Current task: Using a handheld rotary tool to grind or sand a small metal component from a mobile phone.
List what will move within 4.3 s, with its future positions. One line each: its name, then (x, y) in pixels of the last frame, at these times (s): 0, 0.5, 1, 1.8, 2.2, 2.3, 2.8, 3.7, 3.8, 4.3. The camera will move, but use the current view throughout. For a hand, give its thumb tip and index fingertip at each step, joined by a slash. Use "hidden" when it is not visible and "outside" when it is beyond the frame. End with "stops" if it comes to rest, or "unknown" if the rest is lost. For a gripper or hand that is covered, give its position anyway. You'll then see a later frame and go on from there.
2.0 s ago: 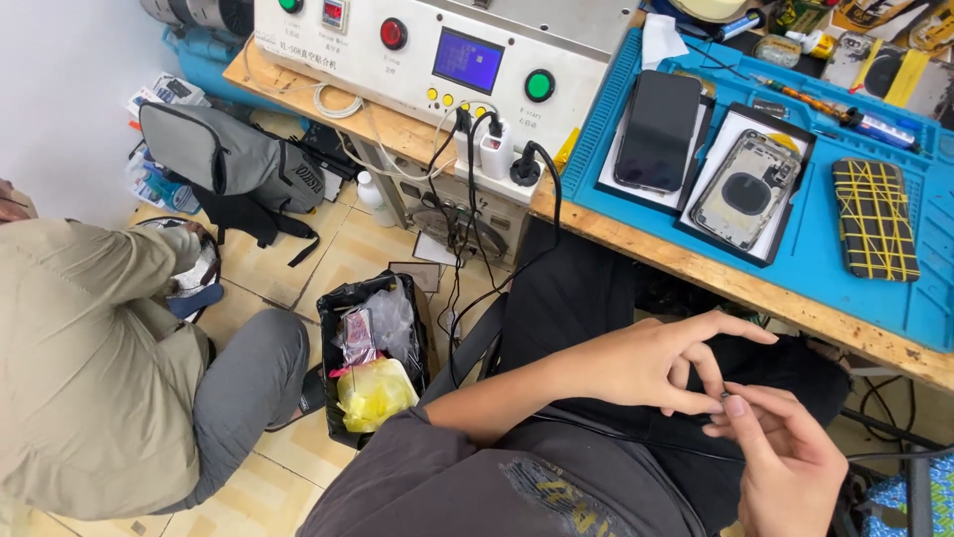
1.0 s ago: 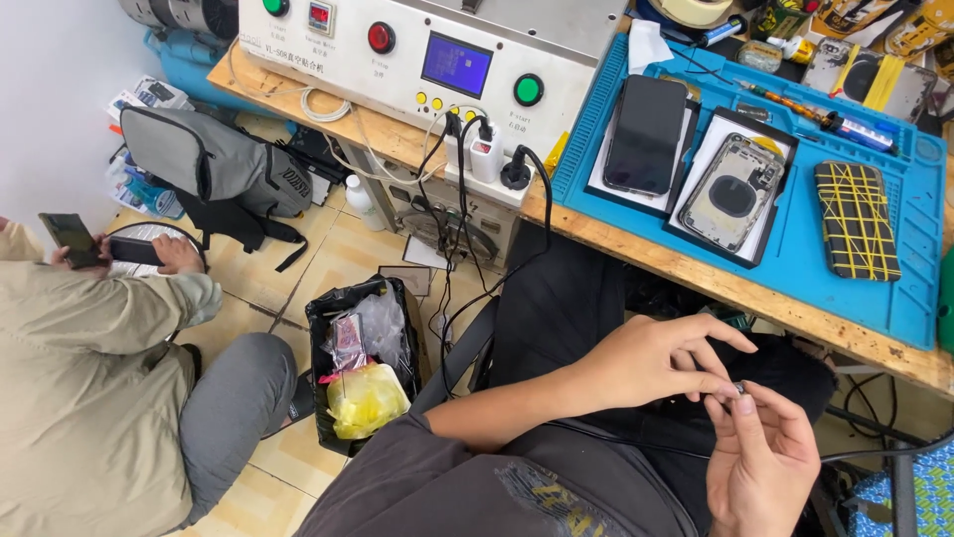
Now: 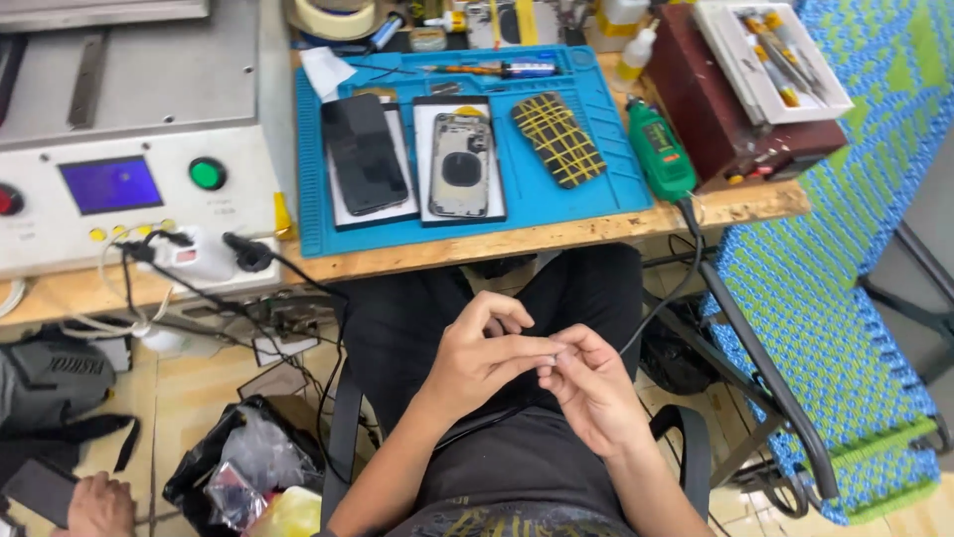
small metal phone component: (555, 357) (574, 348) (573, 343) (570, 334) (566, 339) (566, 341) (562, 342) (551, 344) (551, 347) (560, 330)
left hand: (545, 352)/(556, 342) (571, 349)/(573, 341) (493, 339)/(502, 357) (563, 340)/(539, 326) (553, 355)/(522, 331) (555, 358)/(529, 336) (558, 368)/(534, 321) (559, 352)/(547, 332) (560, 358)/(546, 335) (553, 345)/(531, 298)
right hand: (560, 351)/(553, 346) (575, 348)/(576, 341) (746, 458)/(674, 460) (578, 342)/(580, 330) (576, 345)/(576, 332) (573, 347)/(574, 334) (571, 344)/(570, 332) (570, 351)/(561, 334) (566, 353)/(560, 338) (575, 329)/(576, 322)

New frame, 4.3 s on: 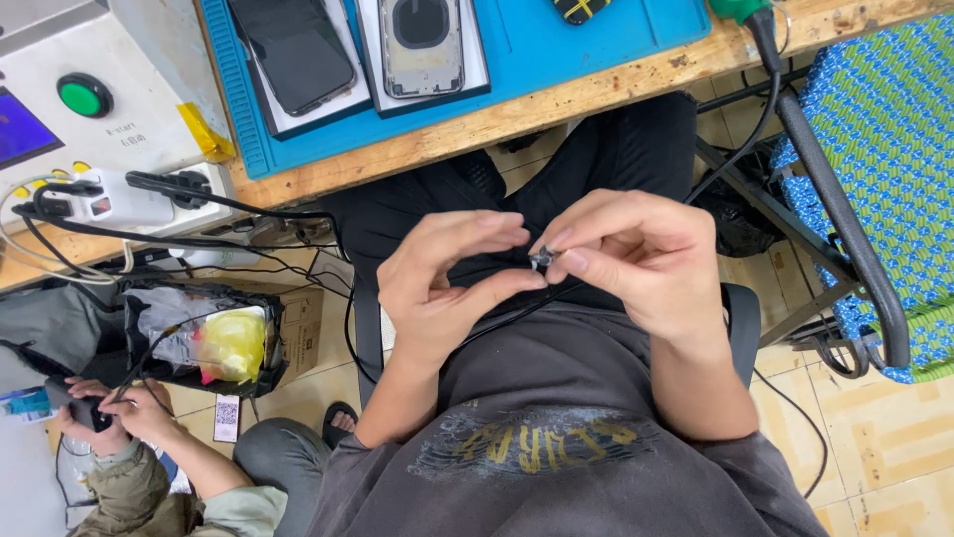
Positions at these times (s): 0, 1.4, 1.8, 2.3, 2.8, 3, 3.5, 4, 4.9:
small metal phone component: (541, 260) (515, 257) (516, 263) (514, 268) (516, 258) (513, 263) (445, 254) (434, 278) (428, 281)
green handheld rotary tool: (739, 7) (739, 7) (739, 7) (739, 7) (739, 7) (739, 7) outside outside (779, 108)
left hand: (537, 275)/(496, 222) (509, 263)/(506, 247) (509, 269)/(505, 251) (503, 277)/(501, 256) (517, 257)/(513, 245) (511, 256)/(507, 247) (456, 256)/(431, 243) (451, 273)/(414, 279) (437, 285)/(412, 283)
right hand: (562, 256)/(563, 247) (536, 252)/(538, 237) (541, 261)/(542, 247) (539, 267)/(538, 253) (528, 251)/(528, 232) (522, 256)/(520, 227) outside outside (798, 173)/(738, 87)

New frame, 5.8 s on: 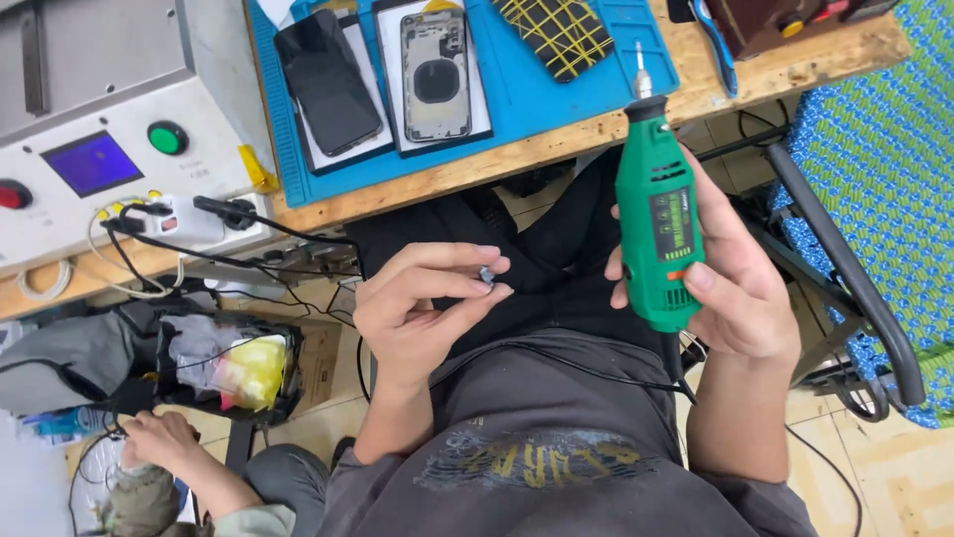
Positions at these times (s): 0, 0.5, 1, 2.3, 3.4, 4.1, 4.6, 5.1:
small metal phone component: (486, 274) (487, 294) (503, 297) (508, 275) (521, 316) stops
green handheld rotary tool: (659, 216) (673, 252) (670, 240) (697, 268) (593, 394) (590, 395) stops
left hand: (510, 291)/(486, 289) (509, 313)/(484, 304) (508, 302)/(493, 280) (509, 286)/(501, 262) (517, 330)/(508, 300) stops
right hand: (694, 274)/(672, 150) (688, 324)/(689, 192) (692, 303)/(702, 170) (740, 330)/(716, 170) (587, 394)/(537, 304) (588, 393)/(528, 307) (586, 397)/(524, 313) (586, 396)/(524, 315)

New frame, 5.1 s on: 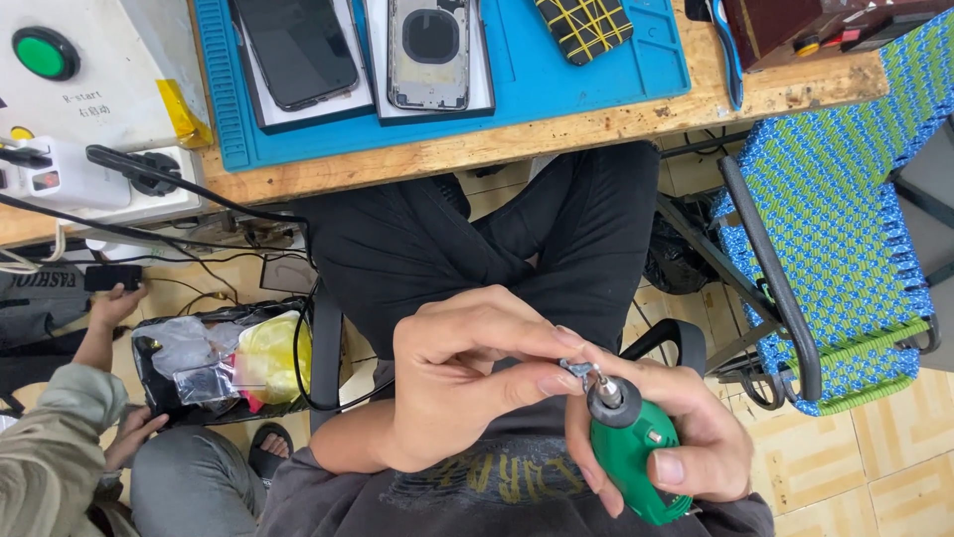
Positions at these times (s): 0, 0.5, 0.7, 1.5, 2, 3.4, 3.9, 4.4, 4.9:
right hand: (660, 465)/(564, 350) (659, 469)/(562, 350) (659, 470)/(564, 352) (660, 470)/(573, 351) (658, 464)/(567, 344) (657, 463)/(558, 337) (657, 460)/(567, 341) (655, 458)/(561, 340) (649, 456)/(555, 329)

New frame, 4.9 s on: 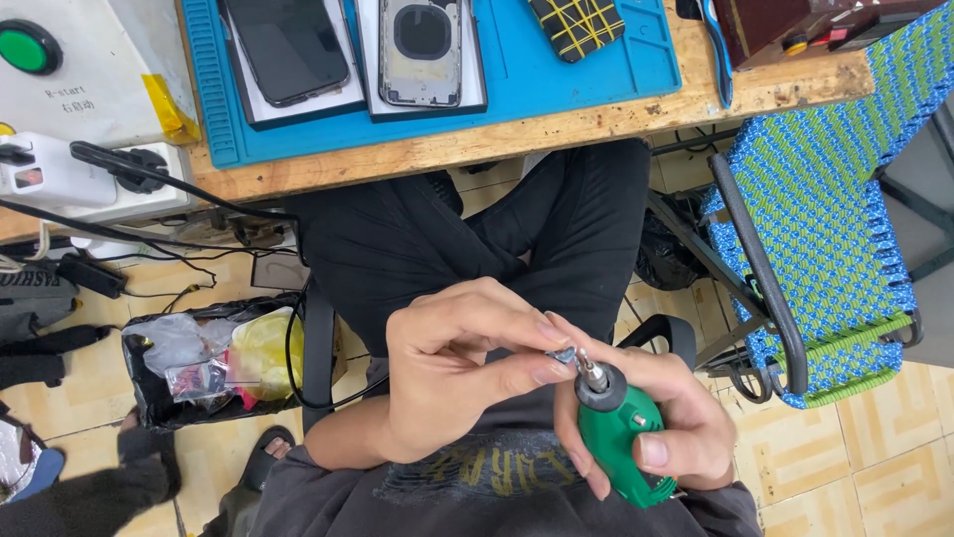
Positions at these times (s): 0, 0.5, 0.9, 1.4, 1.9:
small metal phone component: (563, 355) (564, 357) (564, 361) (534, 389) (524, 403)
green handheld rotary tool: (623, 436) (621, 437) (618, 440) (615, 378) (615, 338)
left hand: (561, 372)/(548, 339) (558, 373)/(547, 341) (561, 373)/(555, 338) (512, 417)/(518, 359) (499, 430)/(510, 367)
right hand: (640, 448)/(548, 324) (636, 450)/(545, 325) (642, 456)/(551, 343) (597, 327)/(580, 410) (590, 276)/(583, 380)

